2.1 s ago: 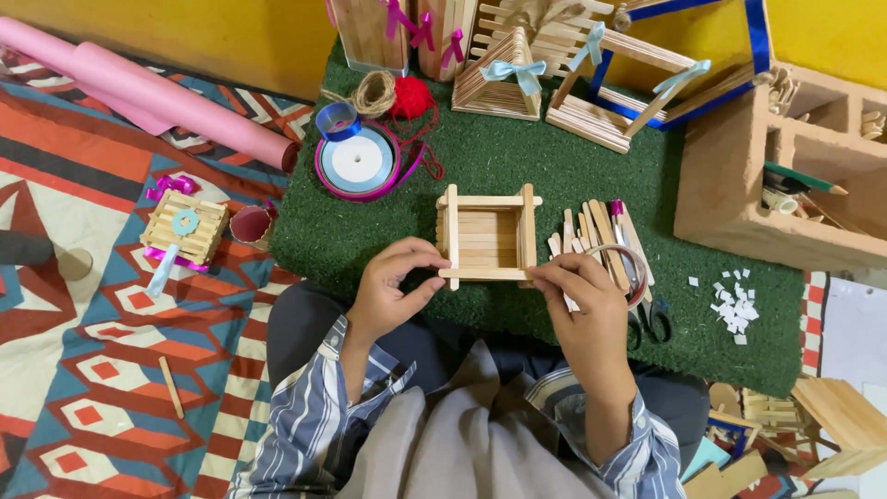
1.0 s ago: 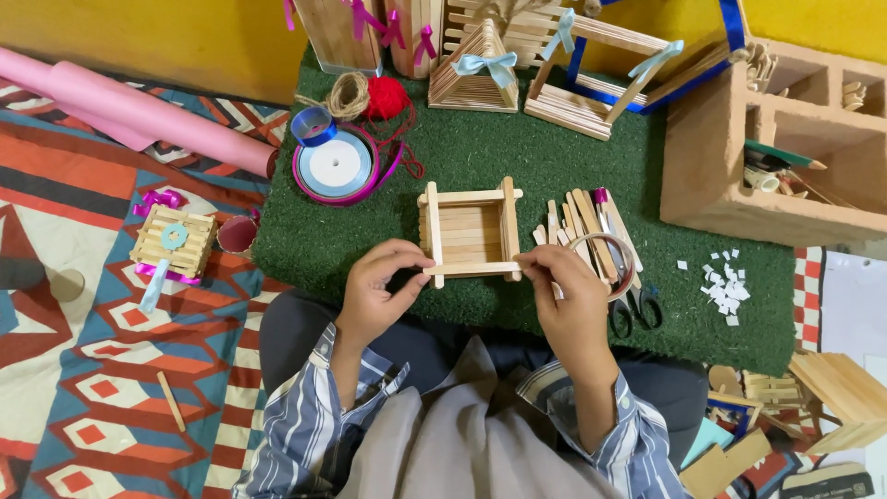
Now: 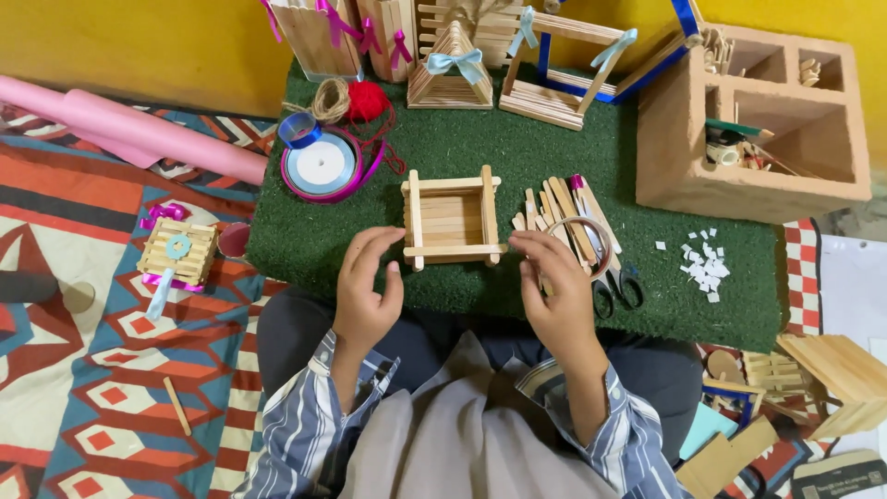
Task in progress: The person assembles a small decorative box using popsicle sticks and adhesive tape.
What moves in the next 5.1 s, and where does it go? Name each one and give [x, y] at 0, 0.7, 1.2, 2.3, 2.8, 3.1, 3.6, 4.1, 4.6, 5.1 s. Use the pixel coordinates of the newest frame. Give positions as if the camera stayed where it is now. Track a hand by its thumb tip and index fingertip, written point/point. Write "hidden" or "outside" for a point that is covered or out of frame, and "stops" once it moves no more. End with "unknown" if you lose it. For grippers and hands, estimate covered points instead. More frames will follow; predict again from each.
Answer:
square popsicle stick box: [452, 219] [453, 219] [449, 227] [452, 237] [452, 236] [452, 237] [453, 237] [456, 236] [462, 237] [467, 220]
left hand: [390, 257]/[404, 225] [392, 266]/[411, 229] [433, 274]/[432, 249] [422, 268]/[413, 246] [415, 272]/[412, 247] [420, 274]/[402, 241] [414, 267]/[405, 249] [414, 266]/[404, 247] [427, 269]/[404, 251] [425, 265]/[393, 250]
right hand: [527, 259]/[510, 234] [509, 267]/[492, 231] [492, 283]/[509, 231] [488, 286]/[478, 271] [502, 278]/[499, 263] [500, 276]/[496, 267] [512, 271]/[505, 255] [499, 279]/[497, 271] [557, 272]/[556, 266] [560, 269]/[567, 278]

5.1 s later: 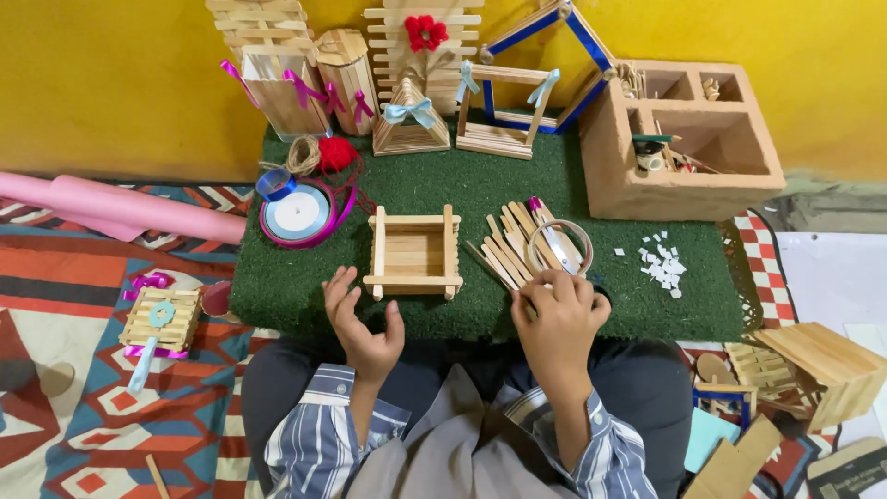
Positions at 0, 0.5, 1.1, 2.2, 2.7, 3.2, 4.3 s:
wooden popsicle stick: [489, 268] [510, 270] [521, 233] [510, 250] [505, 243] [509, 249] [448, 229]
left hand: [392, 297]/[359, 285] [506, 270]/[496, 241] [519, 258]/[529, 231] [503, 264]/[516, 234] [503, 263]/[515, 228] [506, 277]/[517, 236] [444, 226]/[428, 215]
right hand: [517, 284]/[524, 292] [516, 303]/[528, 300] [532, 243]/[537, 224] [524, 231]/[524, 239] [514, 233]/[517, 231] [523, 243]/[523, 231] [650, 255]/[650, 240]

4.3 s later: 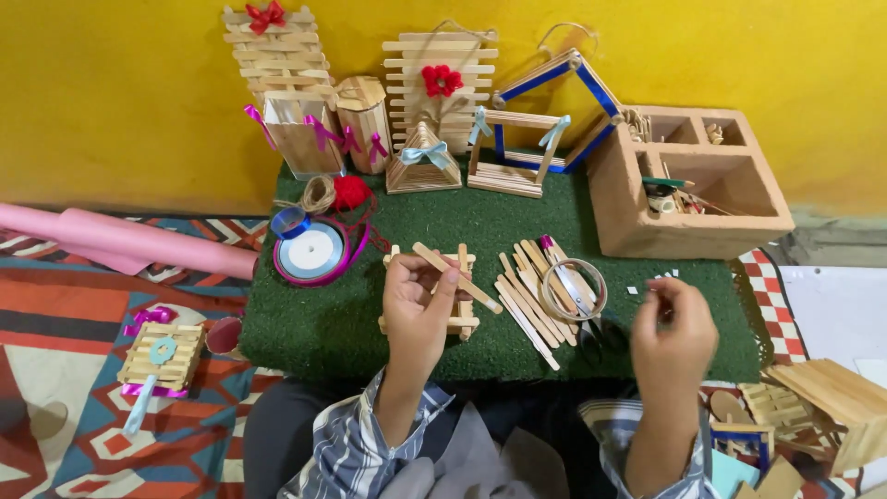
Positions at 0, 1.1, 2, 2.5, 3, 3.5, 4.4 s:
wooden popsicle stick: [457, 277] [482, 280] [495, 279] [476, 280] [476, 280] [472, 285] [456, 299]
left hand: [453, 274]/[438, 264] [499, 321]/[503, 310] [496, 325]/[497, 325] [490, 322]/[493, 318] [490, 324]/[491, 323] [491, 326]/[493, 317] [459, 302]/[475, 305]
right hand: [653, 301]/[652, 287] [502, 341]/[504, 329] [499, 343]/[503, 330] [497, 341]/[500, 327] [498, 341]/[502, 332] [508, 340]/[505, 322] [694, 307]/[692, 297]

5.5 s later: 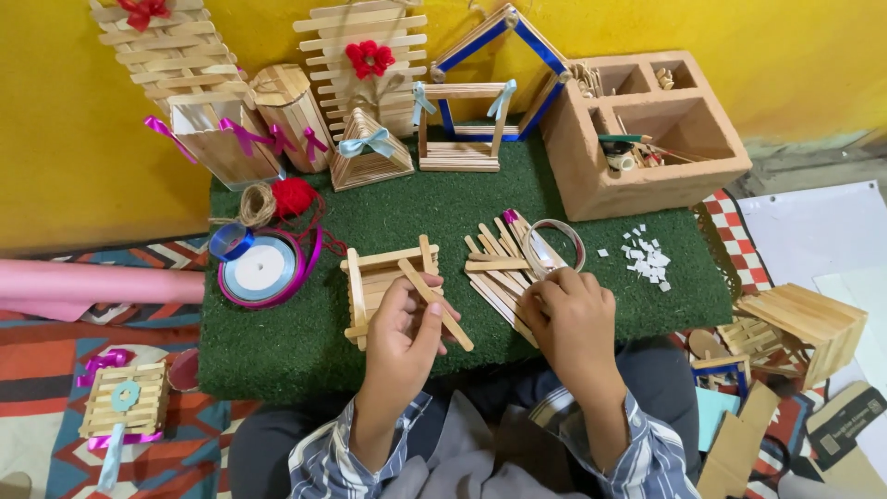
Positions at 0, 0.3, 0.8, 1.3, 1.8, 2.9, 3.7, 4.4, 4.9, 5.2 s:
wooden popsicle stick: [435, 305] [451, 311] [444, 308] [434, 305] [435, 304] [467, 313] [470, 316] [465, 311] [461, 313] [459, 317]
wooden popsicle stick: hidden hidden hidden hidden [513, 280] [483, 306] [471, 309] [466, 307] [462, 310] [460, 315]
left hand: [437, 308]/[439, 284] [454, 318]/[453, 288] [446, 316]/[447, 288] [433, 307]/[438, 283] [433, 309]/[438, 282] [461, 317]/[470, 291] [470, 322]/[482, 297] [464, 314]/[466, 306] stops
right hand: [527, 300]/[532, 297] [547, 302]/[540, 300] [554, 288]/[555, 271] [510, 287]/[520, 277] [524, 292]/[525, 287] [503, 342]/[498, 315] [499, 347]/[488, 324] [499, 366]/[497, 336] [503, 357]/[499, 346] [501, 358]/[500, 337]

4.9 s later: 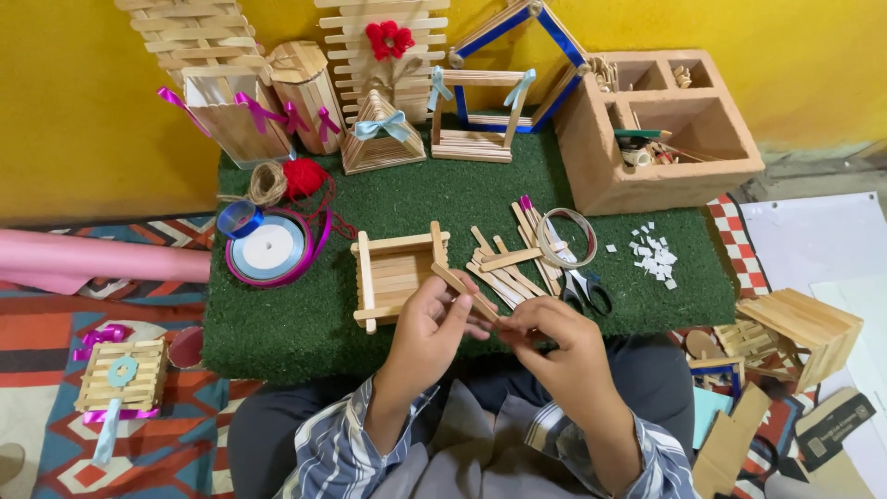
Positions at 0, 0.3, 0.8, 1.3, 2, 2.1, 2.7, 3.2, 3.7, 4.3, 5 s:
wooden popsicle stick: [468, 297] [466, 301] [467, 301] [451, 317] [444, 320] [443, 314] [462, 301] [476, 320] [437, 310] [445, 308] [450, 316]
wooden popsicle stick: [470, 294] [467, 299] [467, 300] [451, 315] [444, 320] [443, 314] [462, 301] [476, 320] [437, 310] [445, 308] [450, 316]
white adhesive tape roll: [567, 237] [567, 237] [567, 237] [567, 237] [567, 237] [567, 237] [567, 237] [567, 237] [565, 241] [516, 318] [520, 301]
left hand: [470, 300]/[475, 289] [470, 297]/[475, 290] [459, 294]/[479, 293] [394, 297]/[446, 330] [408, 297]/[424, 330] [395, 287]/[431, 318] [439, 288]/[458, 283] [470, 311]/[487, 306] [439, 291]/[455, 296] [488, 317]/[465, 324] [494, 321]/[477, 284]
right hand: [509, 342]/[506, 331] [507, 343]/[506, 323] [509, 335]/[504, 322] [488, 345]/[487, 331] [478, 352]/[477, 340] [483, 351]/[481, 337] [510, 327]/[514, 315] [506, 350]/[502, 356] [568, 276]/[571, 264] [550, 346]/[550, 344] [551, 314]/[558, 291]

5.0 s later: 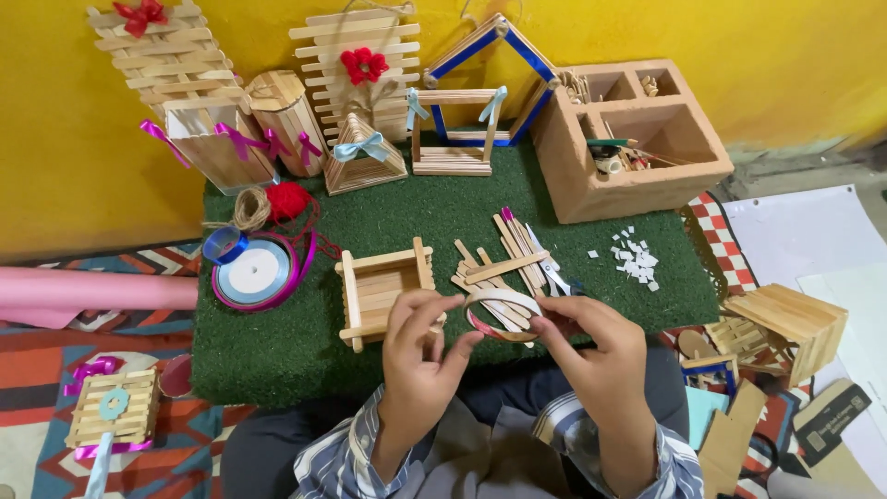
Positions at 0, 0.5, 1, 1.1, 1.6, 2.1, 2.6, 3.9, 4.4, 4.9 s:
wooden popsicle stick: [435, 333] [492, 359] [479, 351] [480, 352] [480, 351] [436, 325] [441, 323] [462, 342] [462, 344] [448, 331]
wooden popsicle stick: [435, 333] [492, 359] [479, 351] [480, 352] [480, 351] [436, 325] [441, 323] [462, 342] [462, 344] [448, 331]
white adhesive tape roll: [503, 315] [480, 308] [483, 310] [489, 305] [487, 304] [473, 318] [478, 322] [482, 363] [480, 356] [484, 344]
black-handled scissors: [557, 279] [557, 279] [557, 279] [557, 279] [557, 279] [558, 286] [575, 297] [544, 355] [541, 343] [566, 282]
left hand: [479, 336]/[460, 300] [494, 358]/[491, 308] [490, 359]/[494, 301] [490, 358]/[494, 302] [487, 354]/[497, 306] [469, 331]/[472, 306] [469, 333]/[474, 299] [484, 363]/[504, 334] [477, 364]/[495, 342] [475, 351]/[483, 318]
right hand: [534, 326]/[540, 303] [508, 342]/[521, 320] [502, 342]/[513, 320] [506, 341]/[510, 313] [503, 342]/[511, 322] [561, 332]/[574, 303] [596, 328]/[592, 298] [563, 402]/[548, 357] [573, 374]/[555, 316] [576, 320]/[585, 279]

